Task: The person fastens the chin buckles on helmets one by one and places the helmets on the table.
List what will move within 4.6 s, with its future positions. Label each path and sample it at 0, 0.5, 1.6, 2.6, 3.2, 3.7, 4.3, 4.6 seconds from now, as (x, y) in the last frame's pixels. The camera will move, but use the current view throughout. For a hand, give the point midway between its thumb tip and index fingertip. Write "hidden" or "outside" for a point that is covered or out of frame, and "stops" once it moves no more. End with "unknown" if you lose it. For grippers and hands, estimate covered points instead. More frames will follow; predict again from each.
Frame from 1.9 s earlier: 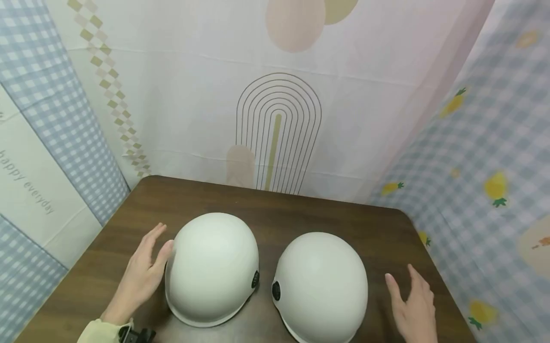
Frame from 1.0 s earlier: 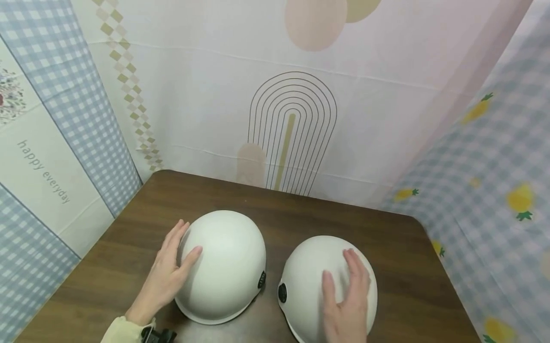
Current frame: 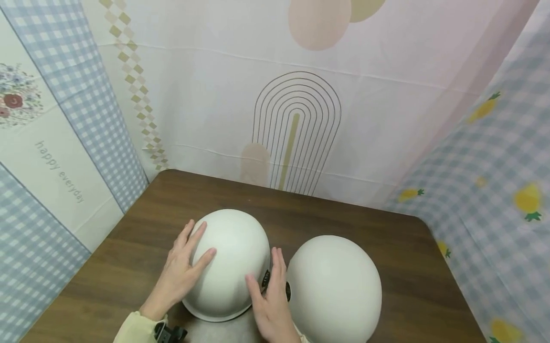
left hand: (212, 236) (211, 235) (214, 238) (213, 238) (206, 234) (202, 232) (197, 230) (194, 230)

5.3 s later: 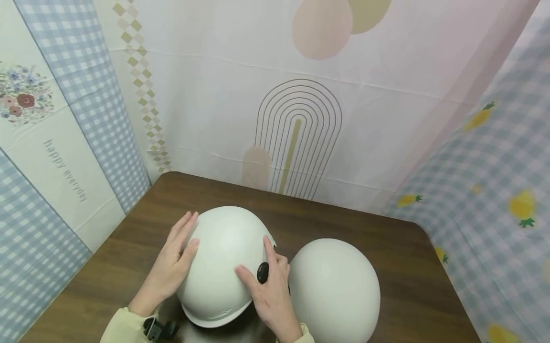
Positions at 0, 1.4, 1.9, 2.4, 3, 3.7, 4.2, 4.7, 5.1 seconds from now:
white helmet: (225, 266) (221, 262) (220, 262) (218, 262) (216, 261) (215, 259) (216, 261) (212, 262) (211, 263)
right hand: (254, 250) (253, 250) (254, 250) (253, 250) (251, 247) (252, 245) (249, 244) (243, 241) (240, 243)

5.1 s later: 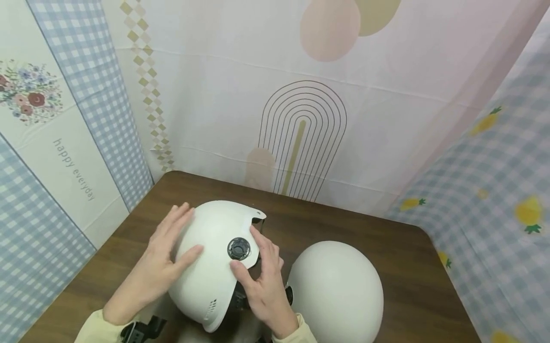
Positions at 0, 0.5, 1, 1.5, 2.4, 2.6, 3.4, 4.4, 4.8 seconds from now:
white helmet: (215, 264) (215, 264) (213, 263) (222, 269) (218, 265) (216, 264) (209, 261) (203, 262) (202, 263)
left hand: (202, 229) (230, 240) (223, 236) (210, 238) (192, 236) (188, 234) (170, 234) (155, 240) (152, 244)
right hand: (243, 244) (246, 243) (261, 244) (247, 260) (241, 266) (241, 267) (238, 265) (242, 261) (249, 258)

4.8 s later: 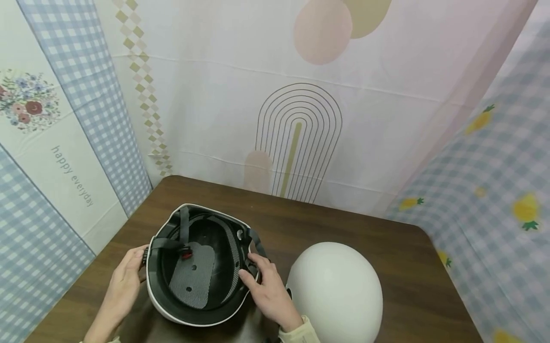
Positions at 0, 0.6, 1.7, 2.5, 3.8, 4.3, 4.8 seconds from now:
white helmet: (200, 266) (190, 273) (188, 274) (187, 275) (193, 279) (197, 281) (199, 280)
left hand: (150, 248) (140, 247) (152, 245) (166, 256) (157, 240) (148, 236) (159, 239)
right hand: (247, 260) (253, 256) (253, 265) (242, 301) (283, 274) (292, 269) (262, 270)

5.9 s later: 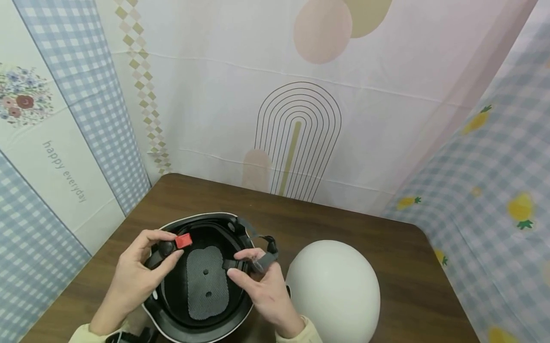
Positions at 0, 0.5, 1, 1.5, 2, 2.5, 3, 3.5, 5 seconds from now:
left hand: (179, 246) (198, 256) (207, 268) (208, 269) (212, 271) (217, 271) (208, 266) (198, 264) (146, 245)
right hand: (235, 263) (220, 267) (222, 264) (222, 265) (219, 268) (218, 268) (223, 262) (226, 279) (177, 317)

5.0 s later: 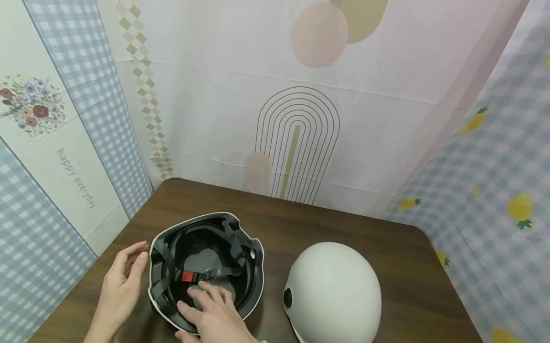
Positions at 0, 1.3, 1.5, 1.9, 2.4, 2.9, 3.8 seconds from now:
left hand: (148, 247) (167, 252) (170, 250) (172, 244) stops
right hand: (179, 318) (176, 298) (181, 293) (189, 279) (195, 268) (200, 265) (197, 268)

